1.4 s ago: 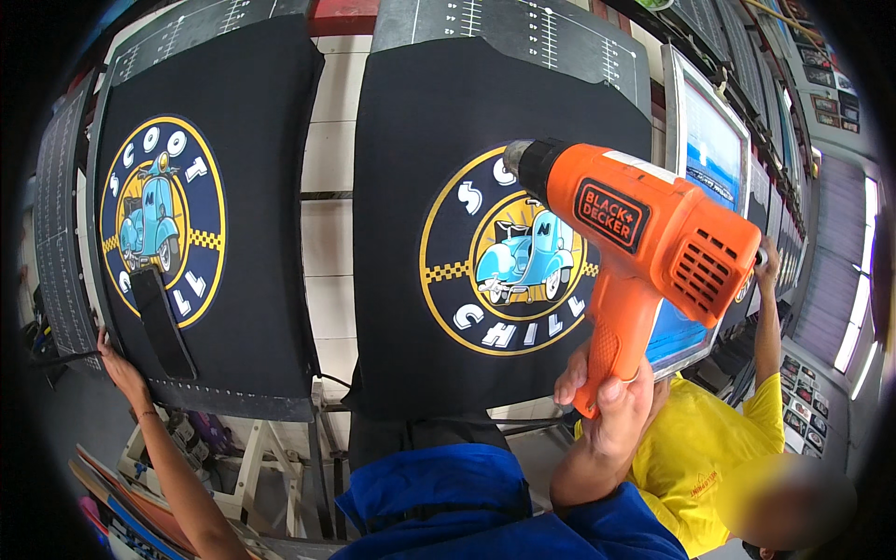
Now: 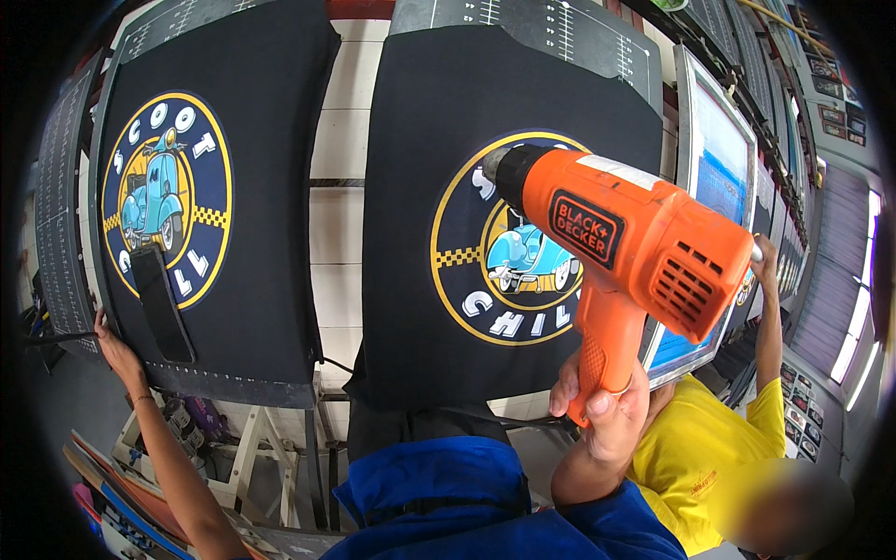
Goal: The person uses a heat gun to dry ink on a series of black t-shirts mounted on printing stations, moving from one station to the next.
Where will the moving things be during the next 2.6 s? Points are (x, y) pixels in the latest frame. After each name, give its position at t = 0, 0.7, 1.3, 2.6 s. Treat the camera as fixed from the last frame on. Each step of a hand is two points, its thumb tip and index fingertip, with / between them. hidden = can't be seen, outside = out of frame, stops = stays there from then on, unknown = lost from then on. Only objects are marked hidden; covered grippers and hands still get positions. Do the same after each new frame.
orange Black+Decker heat gun: (616, 241) (621, 244) (636, 263) (652, 243)
right hand: (598, 401)/(579, 334) (602, 400)/(583, 344) (612, 407)/(598, 350) (637, 391)/(614, 338)

